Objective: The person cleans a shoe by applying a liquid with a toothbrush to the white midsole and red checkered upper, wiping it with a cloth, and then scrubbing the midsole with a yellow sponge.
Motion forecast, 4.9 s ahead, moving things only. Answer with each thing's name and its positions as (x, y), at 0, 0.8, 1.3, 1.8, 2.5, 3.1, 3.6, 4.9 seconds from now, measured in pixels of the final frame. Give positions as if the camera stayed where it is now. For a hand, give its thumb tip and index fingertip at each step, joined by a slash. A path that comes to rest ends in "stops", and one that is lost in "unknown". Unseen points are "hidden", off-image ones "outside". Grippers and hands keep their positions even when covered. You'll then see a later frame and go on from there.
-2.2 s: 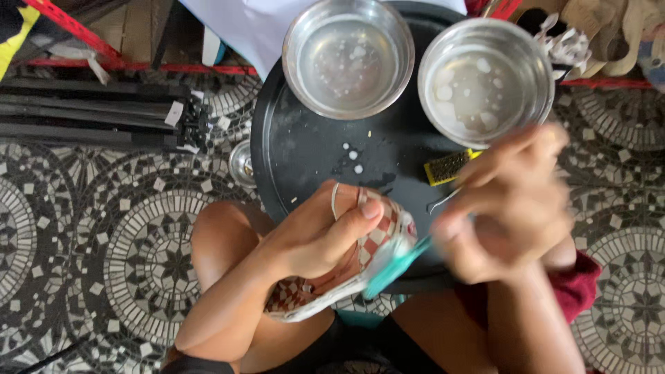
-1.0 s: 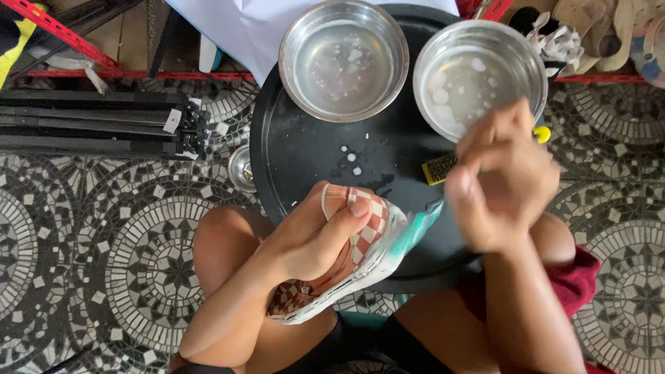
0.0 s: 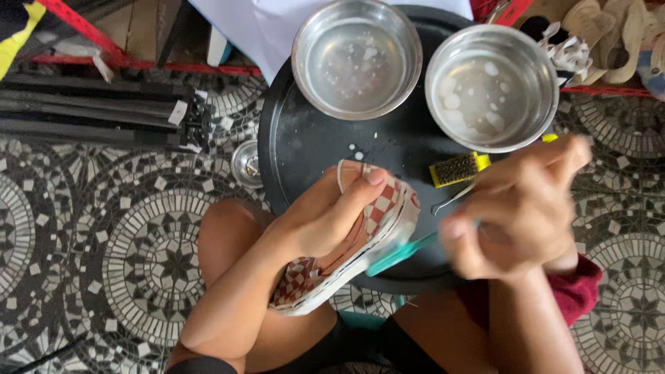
red checkered shoe: (348, 245) (346, 238) (344, 241) (345, 236) (346, 234) (343, 231) (329, 225) (341, 284)
teal toothbrush: (421, 245) (447, 217) (415, 242) (454, 200) (459, 196) (555, 77) (512, 118) (517, 126)
yellow scrub brush: (459, 169) (459, 169) (459, 169) (459, 169) (459, 169) (459, 169) (459, 169) (477, 210)
left hand: (385, 168)/(358, 205) (380, 161)/(351, 195) (378, 160)/(358, 198) (374, 156)/(359, 195) (372, 154)/(371, 188) (367, 152)/(350, 196) (337, 140)/(330, 185) (324, 184)/(367, 217)
right hand: (467, 210)/(471, 209) (485, 193)/(487, 188) (454, 205)/(460, 200) (482, 172)/(482, 174) (485, 166)/(485, 169) (578, 91)/(577, 86) (543, 139)/(533, 108) (478, 177)/(484, 172)

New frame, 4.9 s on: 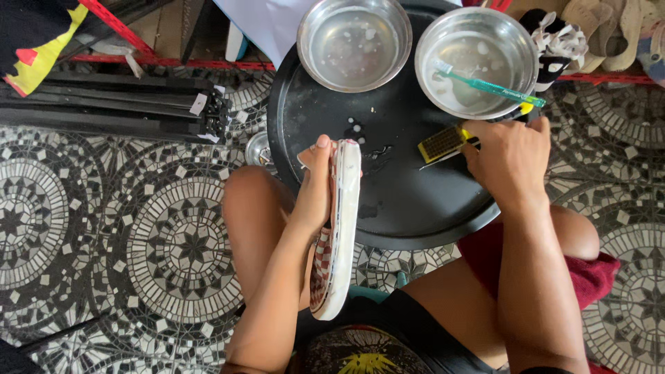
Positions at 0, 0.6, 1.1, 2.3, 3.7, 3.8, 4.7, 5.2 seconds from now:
yellow scrub brush: (444, 142) (431, 144) (490, 91) (456, 65) (350, 125) (359, 111) (358, 116) (353, 126)
left hand: (320, 137)/(360, 173) (323, 135)/(362, 177) (336, 139)/(358, 163) (343, 133)/(369, 165) (352, 130)/(374, 155) (353, 129)/(372, 155) stops
right hand: (466, 146)/(471, 140) (447, 147)/(443, 138) (488, 118)/(467, 127) (482, 105)/(481, 80) (374, 114)/(385, 125) (383, 102)/(397, 116) (380, 104)/(393, 118) (377, 107)/(390, 120)

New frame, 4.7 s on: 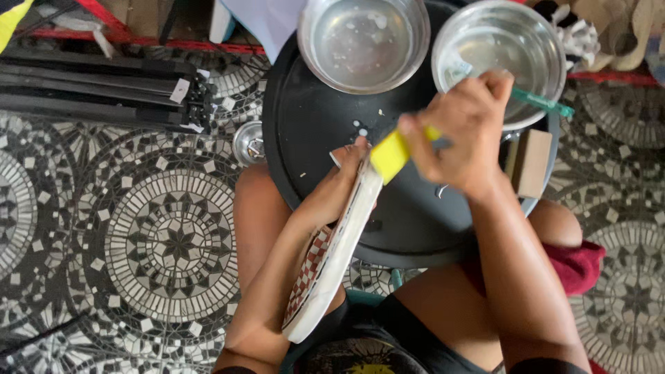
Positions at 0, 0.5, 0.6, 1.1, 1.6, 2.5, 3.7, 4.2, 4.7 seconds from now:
yellow scrub brush: (393, 153) (386, 166) (385, 169) (397, 150) (383, 175) (385, 180) (393, 160) (397, 149) (380, 188)
left hand: (362, 140)/(377, 170) (364, 141)/(378, 168) (363, 141)/(382, 160) (365, 139)/(384, 155) (365, 148)/(377, 158) (366, 143)/(381, 178) (365, 143)/(382, 170) (364, 148)/(375, 151) (367, 146)/(380, 179)
right hand: (401, 118)/(413, 133) (398, 123)/(411, 137) (396, 126)/(411, 141) (402, 114)/(419, 131) (392, 127)/(409, 143) (391, 133)/(413, 151) (401, 120)/(418, 138) (404, 113)/(425, 133) (389, 135)/(412, 154)

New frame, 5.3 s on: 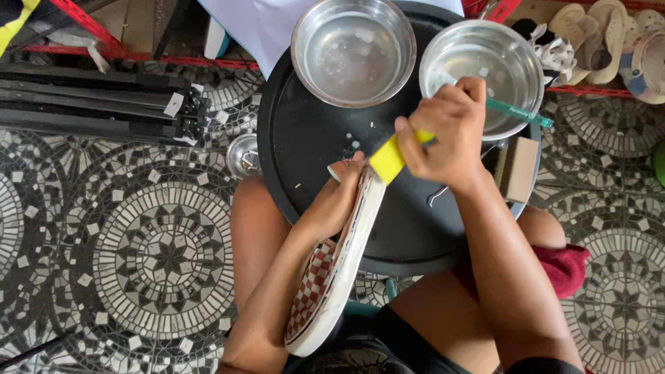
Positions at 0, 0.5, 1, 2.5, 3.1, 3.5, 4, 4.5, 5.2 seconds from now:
yellow scrub brush: (392, 157) (386, 171) (377, 191) (382, 197) (393, 162) (376, 189) (386, 169) (388, 163) (381, 182)
left hand: (355, 157)/(363, 152) (362, 156)/(366, 149) (360, 159)/(364, 147) (361, 155)/(361, 188) (358, 154)/(373, 171) (358, 151)/(366, 155) (358, 153)/(376, 181) (357, 156)/(370, 163) (358, 155)/(370, 189)
right hand: (395, 126)/(417, 144) (391, 132)/(413, 151) (383, 144)/(407, 160) (378, 146)/(412, 161) (396, 128)/(419, 145) (382, 144)/(405, 159) (394, 131)/(414, 152) (394, 125)/(416, 145) (387, 141)/(410, 159)

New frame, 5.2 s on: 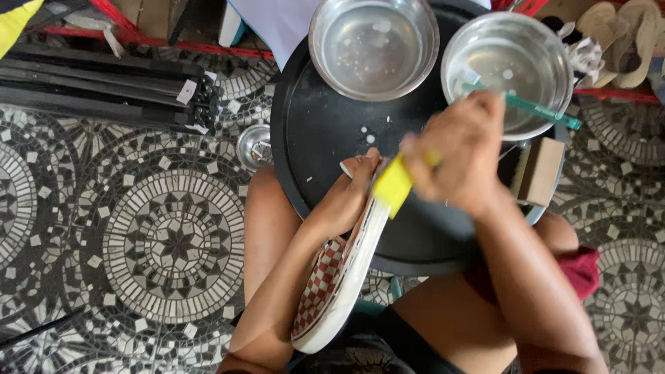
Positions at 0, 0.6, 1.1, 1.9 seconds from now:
yellow scrub brush: (396, 182) (407, 148) (409, 151) (398, 192)
left hand: (372, 152)/(383, 187) (378, 148)/(382, 145) (376, 153)/(382, 149) (377, 150)/(380, 161)
right hand: (404, 139)/(427, 158) (421, 112)/(442, 134) (418, 117)/(440, 136) (405, 143)/(427, 161)

